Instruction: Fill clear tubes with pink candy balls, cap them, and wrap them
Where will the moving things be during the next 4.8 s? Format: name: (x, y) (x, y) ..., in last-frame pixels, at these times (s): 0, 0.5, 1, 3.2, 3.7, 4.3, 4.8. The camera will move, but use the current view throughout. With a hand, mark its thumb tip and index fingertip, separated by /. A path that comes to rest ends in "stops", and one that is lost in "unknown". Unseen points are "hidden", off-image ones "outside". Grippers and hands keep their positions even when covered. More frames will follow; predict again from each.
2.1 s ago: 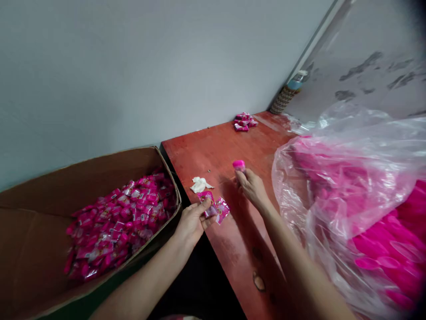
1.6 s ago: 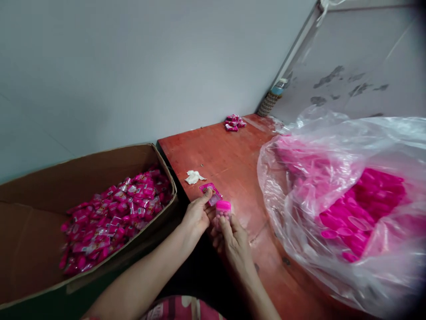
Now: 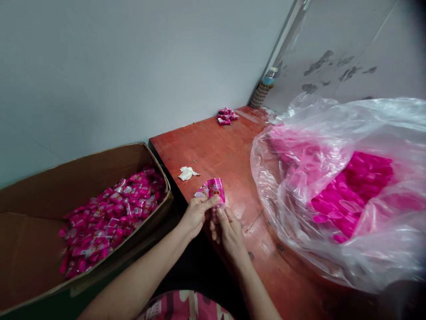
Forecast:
pink printed wrapper: (216, 193) (216, 196) (160, 176) hidden hidden hidden hidden
left hand: (221, 198)/(220, 209) (220, 202)/(218, 208) (176, 184)/(180, 182) unknown
right hand: (219, 209)/(214, 217) (219, 212)/(219, 210) (212, 191)/(212, 189) outside unknown

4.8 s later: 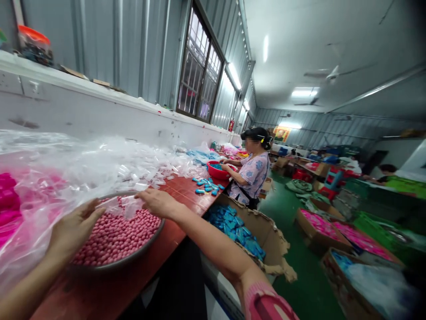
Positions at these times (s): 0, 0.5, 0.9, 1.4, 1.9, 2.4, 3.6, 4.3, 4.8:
clear plastic tube: (109, 204) (118, 212) (102, 220) (108, 216) (107, 211) (94, 205) outside outside (1, 267)
left hand: (106, 208)/(101, 201) (126, 220)/(128, 219) (99, 226)/(106, 216) (109, 221)/(112, 210) (111, 215)/(119, 207) (94, 207)/(98, 203) outside/(0, 257) outside (7, 275)/(20, 260)
right hand: (145, 206)/(137, 197) (125, 215)/(122, 206) (149, 219)/(149, 225) (121, 223)/(123, 219) (120, 214)/(110, 211) (136, 196)/(134, 197) (2, 222)/outside outside (19, 257)/(8, 258)

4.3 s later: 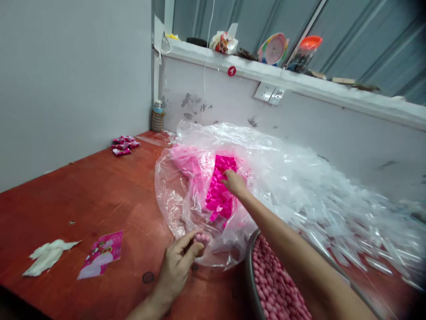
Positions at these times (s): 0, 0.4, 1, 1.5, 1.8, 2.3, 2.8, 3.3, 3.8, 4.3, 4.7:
clear plastic tube: (202, 238) (239, 263) (268, 304) (271, 316) (256, 295) (257, 295) (193, 247) (159, 221) stops
pink plastic cap: hidden (243, 253) (273, 295) (278, 304) (262, 275) (257, 268) (198, 232) (165, 212) stops
clear plastic tube: hidden hidden hidden hidden hidden hidden hidden (326, 276) outside (325, 312) (335, 308)
left hand: (202, 244)/(204, 231) (240, 273)/(244, 259) (279, 319)/outside outside (264, 293)/(271, 284) (264, 289)/(269, 280) unknown
right hand: (222, 180)/(222, 178) (257, 275)/(249, 263) outside outside/(279, 284) outside/(274, 274) (259, 301)/(267, 264) (319, 284)/(310, 261) (333, 287)/(329, 276) outside outside outside/(331, 313)

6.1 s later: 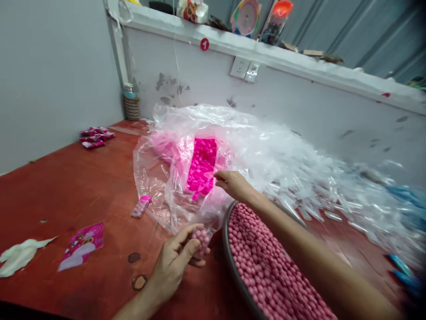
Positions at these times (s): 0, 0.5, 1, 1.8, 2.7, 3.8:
clear plastic tube: (200, 241) (173, 233) (175, 230) (226, 264) (248, 280) (228, 263)
pink plastic cap: hidden hidden (196, 206) (243, 264) (265, 284) (239, 261)
pink plastic cap: hidden hidden (200, 192) hidden hidden (270, 282)
left hand: (197, 238)/(202, 226) (166, 235)/(173, 221) (168, 234)/(174, 225) (233, 277)/(235, 256) (255, 298)/(262, 282) (235, 273)/(243, 260)
right hand: (218, 182)/(214, 178) (195, 194)/(189, 194) (196, 195)/(201, 185) (254, 285)/(247, 273) (285, 312)/(273, 282) (278, 285)/(265, 265)

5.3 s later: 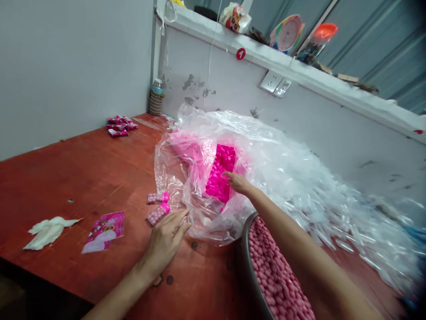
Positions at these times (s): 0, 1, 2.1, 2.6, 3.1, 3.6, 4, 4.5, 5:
clear plastic tube: hidden (302, 270) (278, 257) (219, 226) (206, 224) (248, 223) (286, 253) (293, 269) (285, 269)
pink plastic cap: hidden hidden hidden hidden hidden (266, 226) (306, 269) (316, 274) (301, 273)
left hand: (187, 224)/(191, 210) (296, 276)/(298, 258) (279, 254)/(278, 248) (218, 227)/(222, 221) (207, 224)/(210, 219) (247, 226)/(249, 221) (287, 252)/(284, 245) (299, 281)/(302, 270) (289, 274)/(297, 266)

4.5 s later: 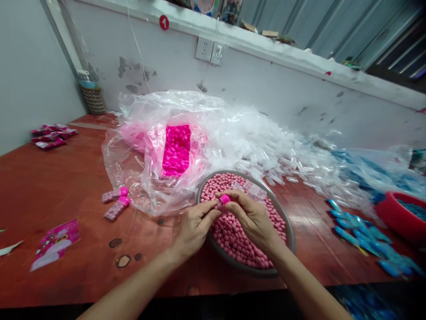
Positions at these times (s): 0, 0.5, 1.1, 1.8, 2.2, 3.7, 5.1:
clear plastic tube: (218, 204) (213, 207) (212, 212) (211, 213) (176, 211) (143, 270) (161, 251)
pink plastic cap: (225, 200) (221, 205) (219, 210) (211, 255) (211, 255) (162, 254) (165, 248)
left hand: (221, 210)/(226, 203) (214, 209)/(223, 201) (215, 214)/(224, 210) (209, 209)/(216, 205) (175, 210)/(181, 202) (136, 271)/(149, 261) (163, 252)/(173, 245)
right hand: (229, 203)/(222, 195) (223, 207)/(219, 200) (222, 216)/(221, 216) (227, 202)/(222, 198) (212, 296)/(200, 281) (167, 259)/(166, 244) (171, 256)/(170, 253)

